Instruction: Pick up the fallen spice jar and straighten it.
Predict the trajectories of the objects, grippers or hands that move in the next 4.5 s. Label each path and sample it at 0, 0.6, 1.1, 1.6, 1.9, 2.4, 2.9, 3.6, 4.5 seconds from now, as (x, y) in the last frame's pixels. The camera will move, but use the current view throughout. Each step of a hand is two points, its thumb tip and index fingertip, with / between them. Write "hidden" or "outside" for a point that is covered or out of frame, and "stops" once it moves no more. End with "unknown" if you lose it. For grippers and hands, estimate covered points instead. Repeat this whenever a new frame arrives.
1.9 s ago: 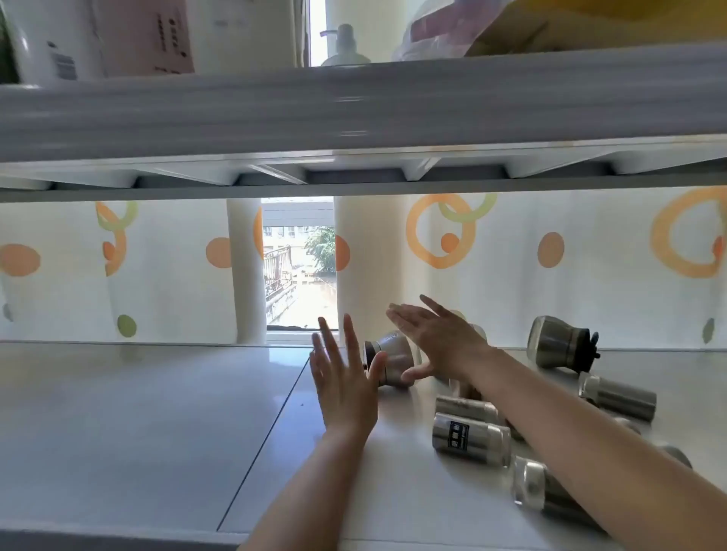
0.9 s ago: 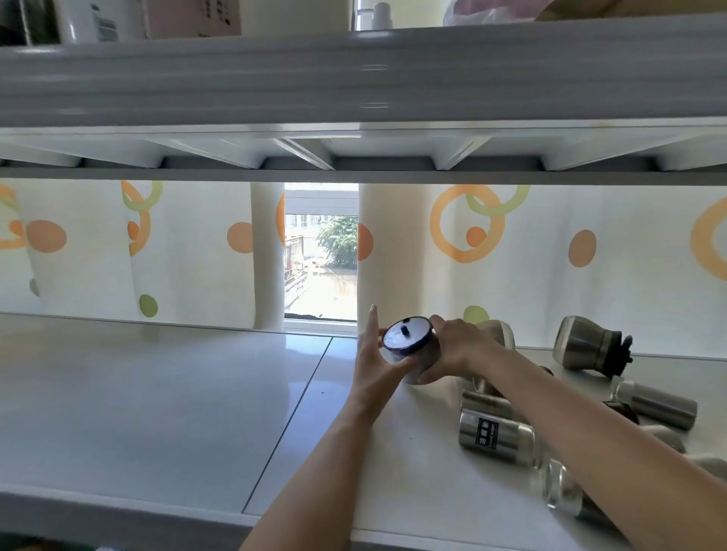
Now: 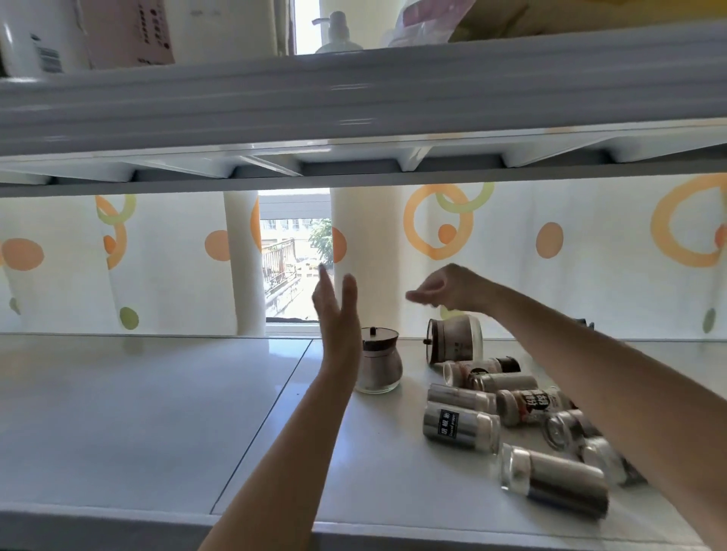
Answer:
round steel spice pot with black lid: (454, 341) (455, 334) (480, 332) (463, 321) (464, 330) stops
slim steel shaker with glass base: (610, 384) (610, 384) (610, 384) (610, 384) (610, 384) (610, 384) (610, 384) (617, 384) (645, 378)
left hand: (351, 274)/(325, 261) (436, 300)/(444, 330) (473, 299)/(483, 328) (488, 312)/(486, 334) (496, 295)/(499, 285) (553, 316)/(538, 310) (537, 339)/(526, 336) (579, 344)/(562, 364) (624, 332)/(602, 356)
right hand: (404, 300)/(420, 308) (458, 350)/(454, 312) (475, 345)/(484, 316) (470, 345)/(477, 336) (568, 277)/(553, 279) (591, 323)/(589, 326) (553, 322)/(533, 323) (612, 380)/(619, 373) (632, 399)/(656, 387)

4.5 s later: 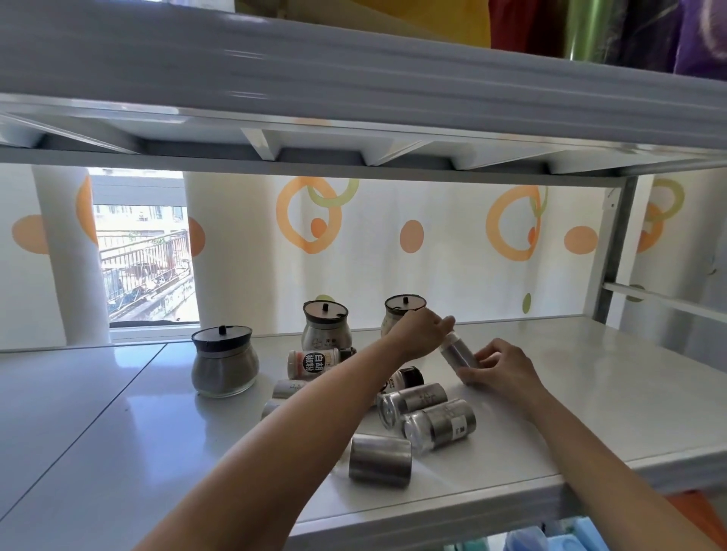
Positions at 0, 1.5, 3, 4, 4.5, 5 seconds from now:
wide steel shaker with white label: (440, 426) (447, 426) (467, 404) stops
steel shaker with glass base: (412, 404) hidden (412, 402) (397, 392) stops
black-capped pepper bottle with red and black label: (401, 381) hidden hidden (372, 388) (375, 386) (377, 368)
left hand: (449, 317)/(430, 339) (449, 382)/(420, 416) (388, 396)/(394, 388) (357, 392)/(362, 369) (365, 395)/(359, 383) (378, 403)/(364, 377)
right hand: (456, 374)/(475, 361) (428, 430)/(454, 444) (441, 387)/(413, 372) (405, 326)/(403, 329) (423, 389)/(410, 371) (399, 348)/(374, 330)

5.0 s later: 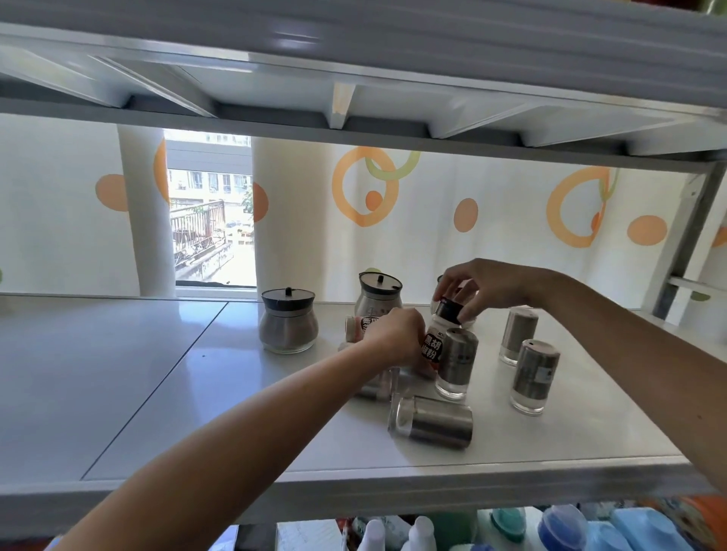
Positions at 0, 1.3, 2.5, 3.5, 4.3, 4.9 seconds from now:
black-capped pepper bottle with red and black label: (436, 340) (425, 327) stops
slim steel shaker with glass base: hidden (403, 343) (394, 324) stops
black-capped white pepper bottle: (360, 327) (360, 327) (367, 324) (372, 307) (367, 305) (367, 305)
left hand: (437, 373)/(422, 349) (401, 342)/(394, 332) (355, 326)/(363, 315) (369, 332)/(355, 324) (362, 342)/(356, 343) (358, 341)/(350, 331)
right hand: (461, 322)/(437, 303) (441, 327)/(440, 332) (404, 296)/(407, 309) (388, 289)/(379, 277) (391, 321)/(383, 316) (382, 363)/(376, 347)

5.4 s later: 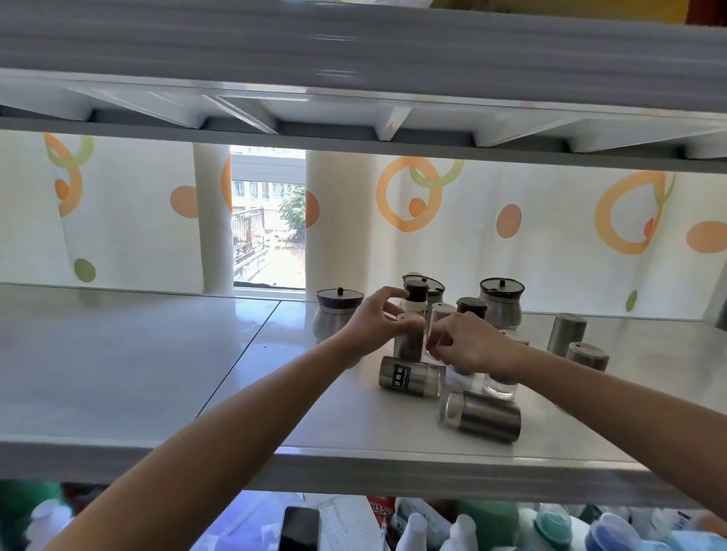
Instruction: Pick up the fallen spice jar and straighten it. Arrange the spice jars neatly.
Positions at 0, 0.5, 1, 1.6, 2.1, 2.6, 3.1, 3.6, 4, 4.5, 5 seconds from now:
steel shaker with black label: (410, 377) (407, 377) (395, 361) (404, 362) (395, 358) stops
wide steel salt shaker with white label: (480, 416) (480, 416) (480, 416) (480, 416) (484, 419) (482, 401) (461, 375) (460, 381) stops
left hand: (427, 320)/(410, 294) (383, 327)/(379, 369) (369, 300)/(373, 341) (408, 328)/(408, 330) (492, 428)/(500, 374) (487, 412)/(484, 374) (466, 389)/(457, 369) (412, 344)/(420, 329) (282, 278)/(311, 289) (310, 282)/(342, 302) (303, 279)/(336, 300)
right hand: (430, 349)/(427, 356) (428, 383)/(432, 372) (403, 386)/(415, 373) (396, 388)/(403, 359) (480, 377)/(469, 378) (503, 427)/(491, 384) (461, 370)/(451, 337) (446, 324)/(443, 316) (344, 277)/(341, 268) (340, 296)/(337, 295) (332, 295)/(335, 294)

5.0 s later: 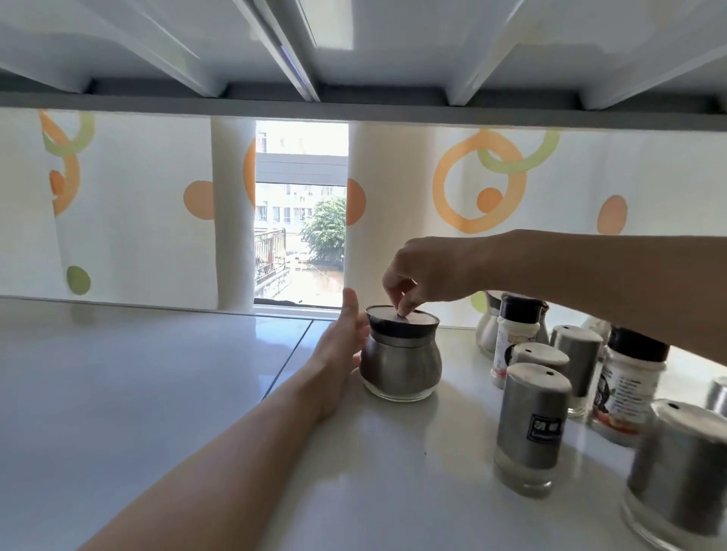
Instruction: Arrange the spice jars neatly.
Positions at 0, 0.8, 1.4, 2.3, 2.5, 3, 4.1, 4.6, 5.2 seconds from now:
round steel spice pot with black lid: (401, 354) (388, 356) (387, 362) (397, 358) stops
black-capped white pepper bottle: (516, 333) (516, 333) (516, 333) (516, 333) (516, 333) (511, 324) (485, 343) (478, 327) (478, 327)
steel shaker with black label: (533, 427) (533, 427) (533, 427) (533, 427) (533, 427) (533, 427) (533, 427) (539, 429) (504, 431)
left hand: (351, 289)/(395, 320) (336, 286)/(389, 315) (342, 282)/(394, 315) (303, 227)/(359, 247) (362, 175)/(422, 191) (465, 255)/(493, 292) (465, 290)/(491, 279) (457, 319)/(551, 353) (441, 317)/(530, 368)
right hand: (396, 312)/(398, 311) (378, 309)/(395, 313) (376, 307)/(401, 310) (481, 237)/(499, 250) (520, 254)/(525, 255) (524, 317)/(500, 293) (514, 312)/(484, 293) (556, 436)/(482, 406) (525, 382)/(470, 345)

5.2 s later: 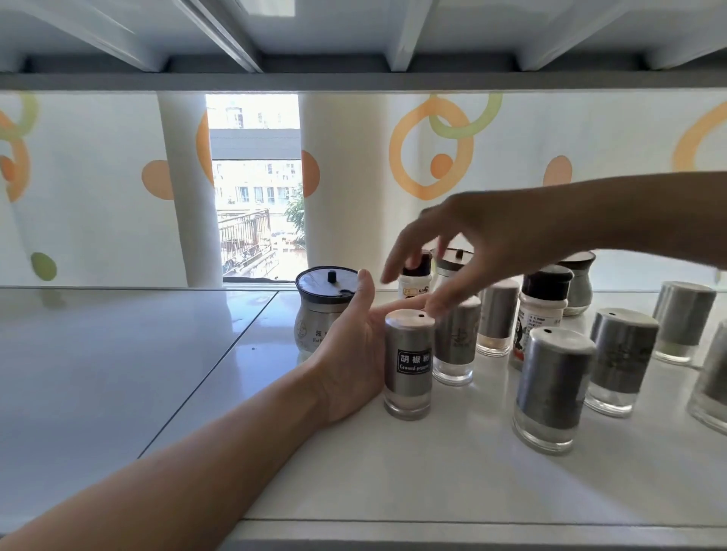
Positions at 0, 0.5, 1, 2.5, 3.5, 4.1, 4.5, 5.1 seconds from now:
steel shaker with glass base: (619, 361) (619, 361) (619, 361) (619, 361) (619, 361) (633, 364) (644, 374) (669, 373)
slim steel shaker with glass base: (456, 340) (454, 341) (449, 341) (465, 374) stops
left hand: (374, 273)/(445, 311) (373, 274)/(454, 317) (374, 273)/(445, 316) (283, 161)/(387, 155) (490, 304)/(530, 307) (624, 194)/(635, 278) (628, 218)/(621, 300) (681, 179)/(689, 242)
right hand: (424, 318)/(383, 291) (461, 326)/(426, 308) (432, 313)/(425, 302) (597, 294)/(520, 276) (589, 350)/(559, 345) (649, 335)/(610, 317) (646, 348)/(627, 329) outside

